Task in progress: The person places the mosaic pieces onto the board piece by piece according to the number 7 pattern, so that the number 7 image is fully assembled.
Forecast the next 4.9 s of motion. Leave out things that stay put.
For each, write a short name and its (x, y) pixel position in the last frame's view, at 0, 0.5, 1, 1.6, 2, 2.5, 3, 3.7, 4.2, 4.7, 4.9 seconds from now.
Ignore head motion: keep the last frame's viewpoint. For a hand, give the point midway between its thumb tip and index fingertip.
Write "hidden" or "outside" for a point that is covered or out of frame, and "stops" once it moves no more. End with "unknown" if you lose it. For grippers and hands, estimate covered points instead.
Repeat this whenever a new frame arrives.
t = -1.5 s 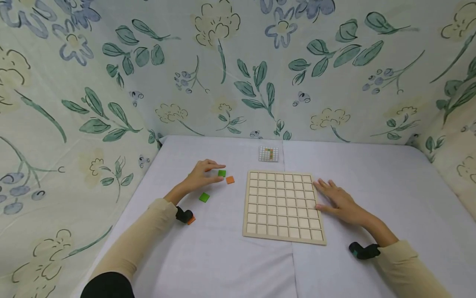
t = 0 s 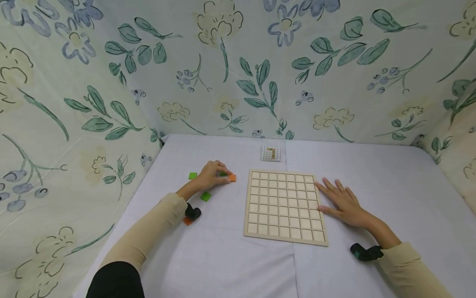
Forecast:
orange square mosaic tile: (232, 178) (240, 174) (256, 175) (270, 179) (273, 182) stops
left hand: (234, 178) (243, 175) (258, 175) (273, 180) (276, 182) (276, 183) (277, 183) (257, 162) (232, 165) (226, 170) (225, 171)

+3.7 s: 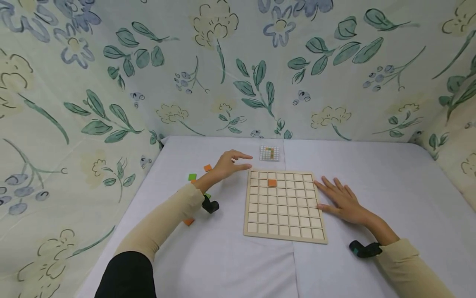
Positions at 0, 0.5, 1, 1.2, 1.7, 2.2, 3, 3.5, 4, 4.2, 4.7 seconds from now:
green square mosaic tile: (223, 173) (223, 173) (223, 173) (223, 173) (223, 173) (224, 171) (241, 166) (258, 170) (275, 176) (277, 177) (282, 181)
left hand: (255, 162) (231, 165) (225, 171) (224, 172) (224, 173) (225, 171) (243, 167) (261, 170) (278, 177) (280, 178) (285, 182)

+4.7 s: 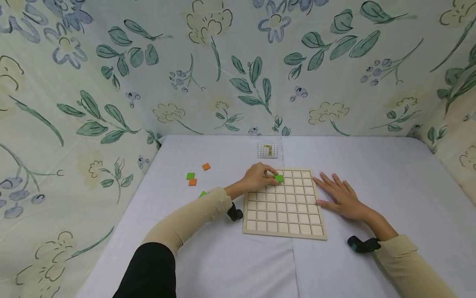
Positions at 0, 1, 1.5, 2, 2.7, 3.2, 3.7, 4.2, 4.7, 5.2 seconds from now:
left hand: (283, 179) (283, 181) (283, 181) (272, 169) (234, 154) (216, 155) (208, 161) (207, 166) stops

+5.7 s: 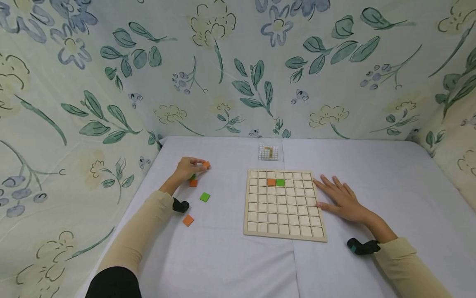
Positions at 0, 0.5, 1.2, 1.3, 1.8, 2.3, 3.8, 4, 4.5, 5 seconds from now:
orange square mosaic tile: (206, 165) (213, 161) (231, 159) (234, 159) (250, 163) (268, 168) (289, 181) stops
left hand: (208, 166) (215, 162) (234, 159) (237, 160) (254, 164) (272, 170) (294, 182) stops

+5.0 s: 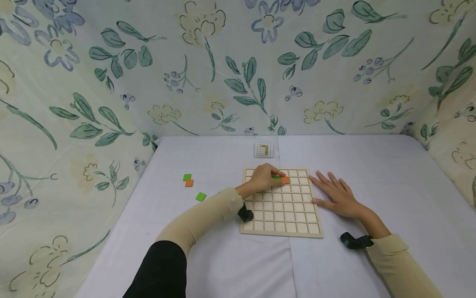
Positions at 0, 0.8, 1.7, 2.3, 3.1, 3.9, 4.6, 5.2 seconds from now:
left hand: (289, 181) (288, 175) (249, 158) (217, 157) (189, 171) (188, 178) (187, 177) (189, 170)

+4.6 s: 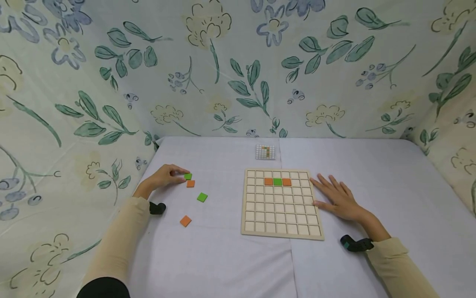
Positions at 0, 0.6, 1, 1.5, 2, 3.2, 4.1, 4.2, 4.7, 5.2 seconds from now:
green square mosaic tile: (188, 176) (189, 170) (199, 167) (215, 167) (234, 172) (279, 184) (289, 188) stops
left hand: (189, 177) (191, 171) (201, 168) (217, 168) (237, 172) (283, 185) (293, 189) stops

